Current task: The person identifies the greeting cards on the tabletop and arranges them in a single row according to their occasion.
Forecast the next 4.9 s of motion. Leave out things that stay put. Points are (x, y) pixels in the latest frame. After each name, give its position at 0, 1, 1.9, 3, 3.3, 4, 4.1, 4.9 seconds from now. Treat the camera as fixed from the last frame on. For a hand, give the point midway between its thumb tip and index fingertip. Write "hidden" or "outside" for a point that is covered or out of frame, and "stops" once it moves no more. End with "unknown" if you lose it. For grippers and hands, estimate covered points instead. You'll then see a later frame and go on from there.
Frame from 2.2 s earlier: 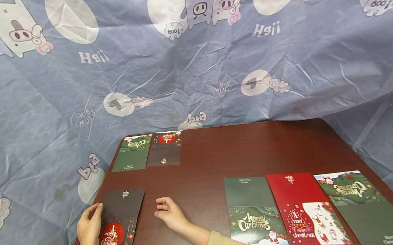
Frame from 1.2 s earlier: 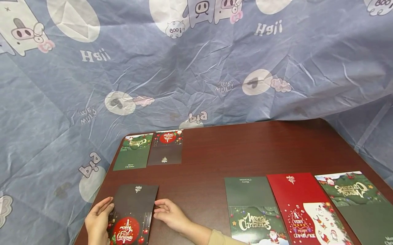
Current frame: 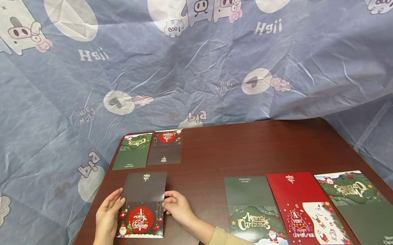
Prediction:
dark gray Christmas card with red circle: (142, 202) (152, 192) (170, 175) (180, 165) (186, 162) (194, 154) (196, 153) (200, 144)
left hand: (126, 193) (138, 189) (155, 174) (166, 165) (172, 162) (180, 156) (182, 156) (189, 148)
right hand: (166, 200) (176, 188) (192, 171) (202, 162) (207, 158) (216, 151) (217, 150) (222, 141)

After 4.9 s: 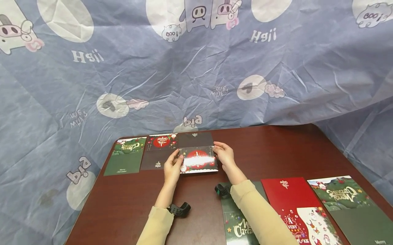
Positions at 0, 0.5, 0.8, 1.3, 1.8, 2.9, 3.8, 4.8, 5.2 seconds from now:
left hand: (184, 153) (186, 152) (185, 150) (180, 147) (178, 147) (184, 152) (204, 168) (216, 190) (219, 196)
right hand: (218, 146) (217, 146) (214, 144) (212, 144) (210, 144) (223, 150) (234, 163) (250, 183) (255, 188)

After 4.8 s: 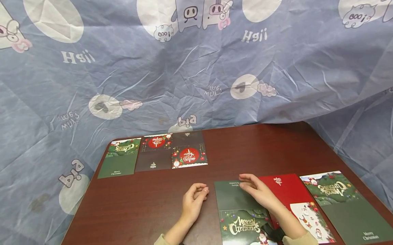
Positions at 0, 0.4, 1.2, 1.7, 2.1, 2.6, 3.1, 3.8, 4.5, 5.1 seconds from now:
green Merry Christmas card: (241, 210) (241, 210) (248, 210) (248, 207) (249, 206) (247, 205) (245, 203) (245, 191) (247, 176) (244, 162)
left hand: (211, 188) (214, 195) (218, 202) (218, 201) (217, 201) (220, 204) (217, 197) (216, 187) (218, 175) (218, 164)
right hand: (244, 181) (249, 185) (261, 188) (262, 189) (264, 189) (264, 189) (260, 191) (260, 185) (261, 170) (261, 158)

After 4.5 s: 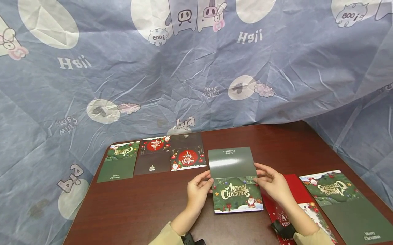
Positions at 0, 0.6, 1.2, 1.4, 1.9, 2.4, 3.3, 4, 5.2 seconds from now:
green Merry Christmas card: (235, 178) (234, 166) (229, 154) (229, 151) (226, 146) (224, 143) (222, 140) (220, 142) (220, 142)
left hand: (216, 176) (216, 166) (213, 155) (212, 153) (211, 148) (210, 147) (210, 145) (211, 145) (219, 151)
right hand: (259, 171) (258, 159) (254, 148) (252, 147) (248, 144) (246, 140) (243, 139) (243, 140) (249, 141)

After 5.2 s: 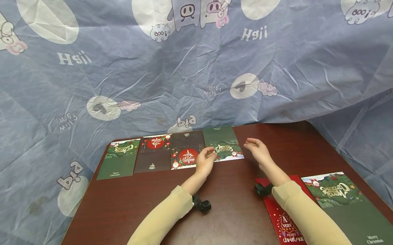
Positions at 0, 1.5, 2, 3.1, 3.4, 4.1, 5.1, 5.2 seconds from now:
red and white Christmas card: (280, 211) (280, 211) (280, 211) (280, 211) (281, 205) (280, 203) (271, 175) (270, 172)
left hand: (220, 151) (249, 180) (256, 191) (268, 206) (270, 208) (270, 206) (258, 176) (257, 173)
right hand: (251, 141) (278, 162) (295, 172) (316, 192) (315, 194) (310, 193) (302, 171) (302, 168)

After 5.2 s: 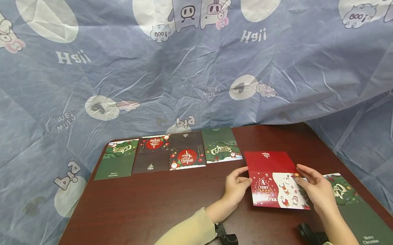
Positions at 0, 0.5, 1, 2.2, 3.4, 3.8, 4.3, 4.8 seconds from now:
red and white Christmas card: (272, 173) (269, 162) (264, 152) (258, 139) (254, 140) stops
left hand: (255, 174) (252, 164) (248, 155) (247, 148) (249, 151) (249, 151) (251, 153) (260, 158)
right hand: (299, 169) (295, 161) (290, 151) (281, 137) (278, 139) (281, 140) (287, 140) (293, 142)

